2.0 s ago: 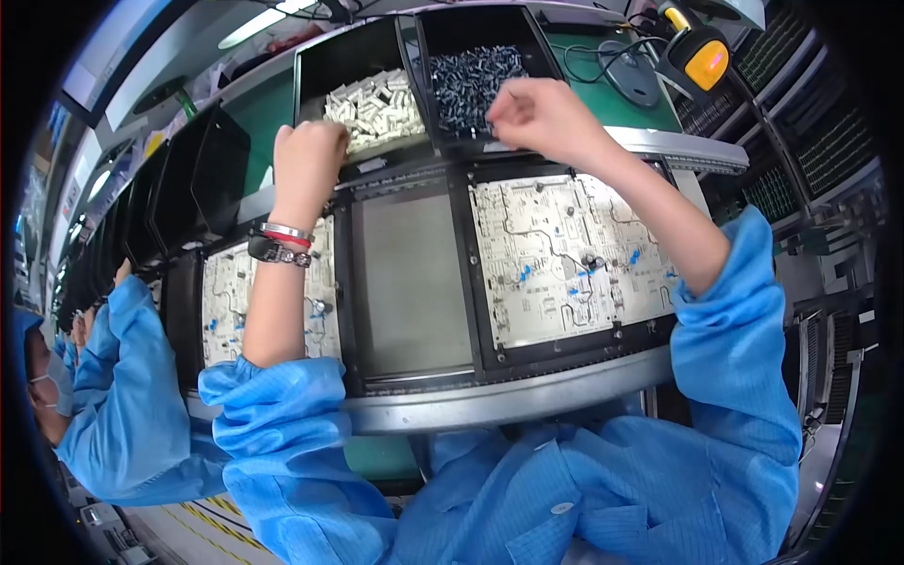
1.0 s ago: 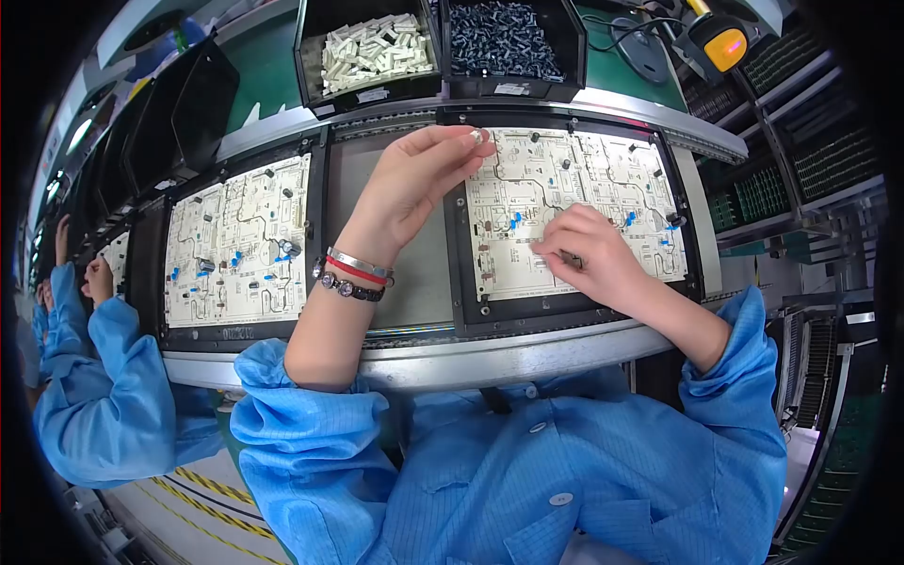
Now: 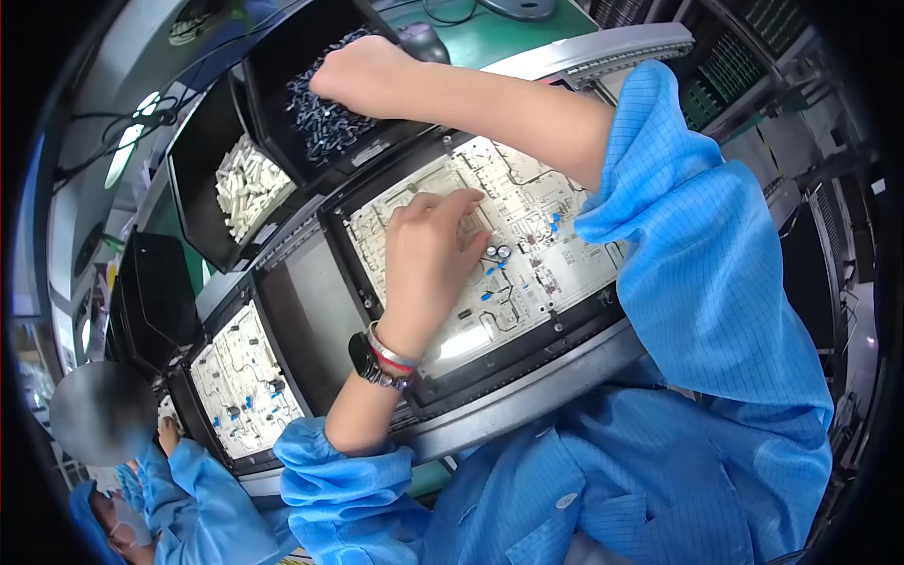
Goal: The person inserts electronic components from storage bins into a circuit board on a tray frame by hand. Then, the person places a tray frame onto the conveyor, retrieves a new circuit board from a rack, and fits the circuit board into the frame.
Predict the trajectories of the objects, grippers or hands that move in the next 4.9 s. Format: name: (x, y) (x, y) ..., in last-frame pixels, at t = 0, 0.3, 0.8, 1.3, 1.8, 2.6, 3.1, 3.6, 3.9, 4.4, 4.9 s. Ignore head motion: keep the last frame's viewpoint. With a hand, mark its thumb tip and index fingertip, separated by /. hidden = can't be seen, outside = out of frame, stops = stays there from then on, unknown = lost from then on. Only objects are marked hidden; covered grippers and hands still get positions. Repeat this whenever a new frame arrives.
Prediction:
cream circuit board: (483, 247) (483, 247) (483, 247) (483, 247) (483, 247) (483, 247) (483, 247) (483, 247) (483, 247) (502, 233) (423, 280)
black tray frame: (483, 251) (483, 251) (483, 251) (483, 251) (483, 251) (483, 251) (483, 251) (483, 251) (483, 251) (503, 238) (429, 286)
small white connector: hidden hidden hidden hidden (331, 170) (477, 199) hidden hidden hidden hidden hidden
small black capacitor: hidden hidden hidden hidden hidden (585, 244) (597, 241) (597, 241) (597, 241) (610, 247) (612, 279)
left hand: (484, 237)/(481, 201) (481, 237)/(486, 200) (456, 226)/(453, 209) (258, 202)/(267, 184) (339, 182)/(335, 158) (471, 222)/(471, 200) (574, 210)/(566, 180) (601, 173)/(600, 135) (601, 159)/(605, 124) (501, 268)/(507, 217) outside
right hand: (355, 95)/(346, 96) (343, 87)/(339, 88) (489, 76)/(485, 72) (564, 116)/(569, 106) (571, 194)/(553, 189) (599, 244)/(591, 237) (635, 155)/(621, 144) (680, 117)/(669, 104) (681, 121)/(670, 108) (620, 161)/(631, 170) (597, 181)/(607, 202)

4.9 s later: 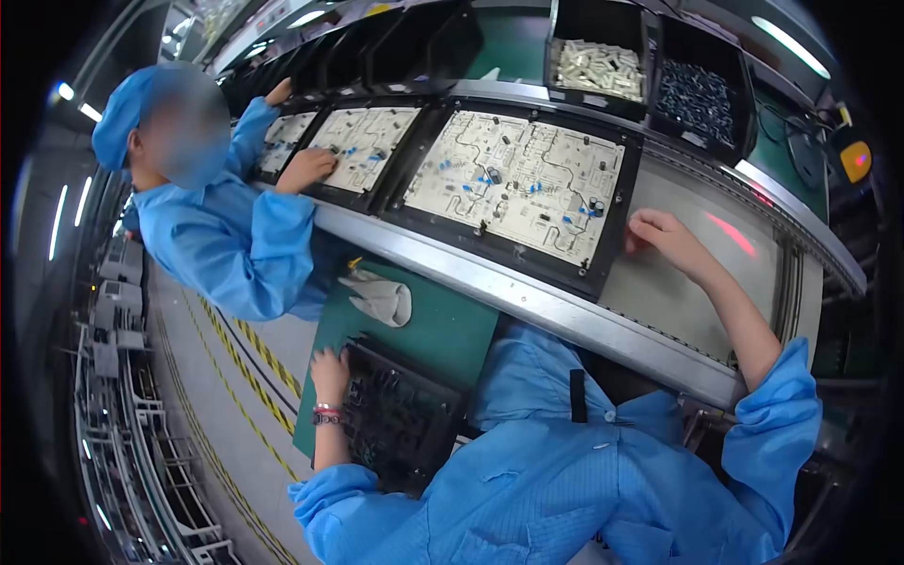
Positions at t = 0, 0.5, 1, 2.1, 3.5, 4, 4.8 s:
black tray frame: (395, 417) (405, 422) (537, 362) (760, 270) (865, 316) (797, 244) (765, 272)
left hand: (337, 351)/(324, 341) (374, 363)/(361, 345) (484, 390)/(382, 297) (685, 211)/(700, 215) (594, 175)/(645, 200) (681, 190)/(688, 146) (689, 220)/(693, 186)
right hand: (631, 218)/(631, 242) (645, 260)/(637, 253) (644, 406)/(637, 390) (840, 287)/(824, 294) unknown

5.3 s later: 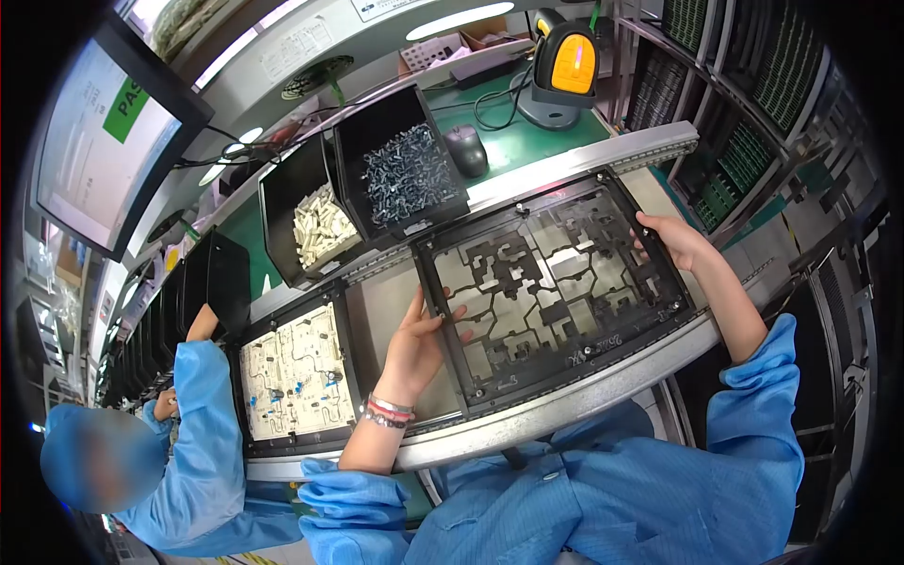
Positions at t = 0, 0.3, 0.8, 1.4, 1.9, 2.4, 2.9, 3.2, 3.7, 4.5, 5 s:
left hand: (437, 321)/(429, 284) (428, 323)/(410, 286) (186, 293)/(187, 258) (211, 312)/(213, 309) (203, 324)/(202, 329) (194, 400)/(191, 400) (230, 440)/(228, 437) (231, 440)/(229, 437) (232, 442)/(229, 438) (218, 397)/(214, 388) (339, 346)/(326, 266)
right hand: (637, 213)/(633, 235) (645, 208)/(639, 214) (822, 386)/(808, 249) unknown

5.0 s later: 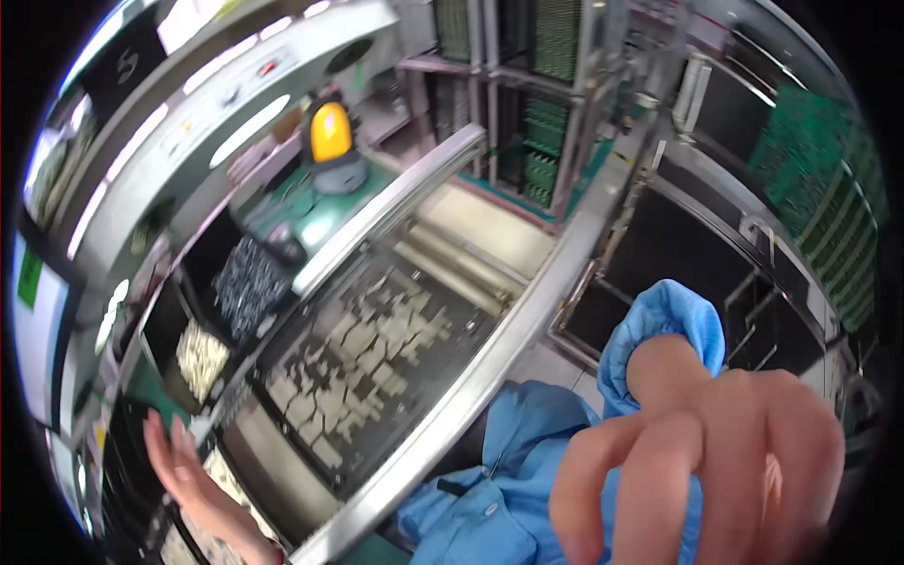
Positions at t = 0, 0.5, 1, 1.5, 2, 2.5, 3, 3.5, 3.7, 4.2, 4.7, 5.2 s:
black tray frame: (360, 360) (360, 360) (375, 341) (380, 343) (384, 337) (356, 354) (350, 350) (328, 359) stops
cream circuit board with green back: (791, 162) (791, 162) (808, 150) (812, 136) (669, 135) (406, 203) (383, 210) (446, 291) (413, 357) (394, 323) (383, 315) (353, 336)
left hand: (172, 472)/(156, 426) (274, 416)/(259, 402) (292, 403)/(275, 384) (303, 411)/(285, 388) (312, 406)/(286, 394) (286, 411)/(275, 402) (301, 412)/(286, 399) (257, 407)/(279, 381) (272, 408)/(295, 381) (262, 419)/(262, 397) (259, 429)/(255, 408) (276, 430)/(266, 408)

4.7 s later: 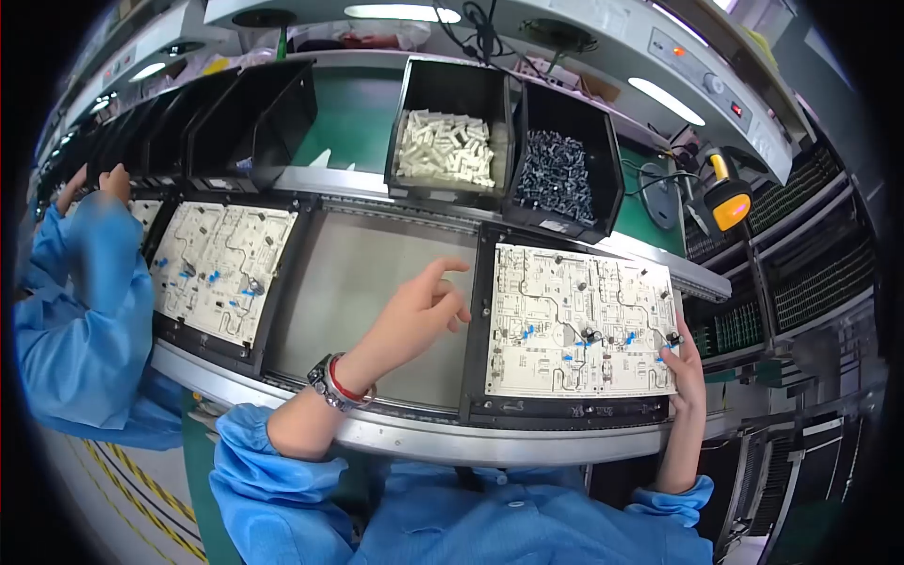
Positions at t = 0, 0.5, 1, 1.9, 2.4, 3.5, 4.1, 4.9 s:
black tray frame: (582, 328) (582, 328) (582, 328) (582, 328) (582, 328) (582, 328) (582, 328) (557, 328)
cream circuit board with green back: (583, 322) (579, 321) (572, 326) (580, 326) (573, 340) (563, 328) (563, 328) (555, 325)
left hand: (458, 295)/(468, 272) (479, 320)/(490, 291) (494, 389)/(517, 369) (530, 398)/(556, 354) (537, 412)/(558, 375) (520, 399)/(538, 371) (471, 405)/(496, 379) (485, 260)/(490, 248)
right hand: (660, 352)/(671, 316) (659, 352)/(671, 315) (632, 369)/(639, 329) (651, 364)/(656, 353) (644, 375)/(650, 367) (611, 398)/(609, 376) (601, 391)/(601, 377) (653, 385)/(648, 377)

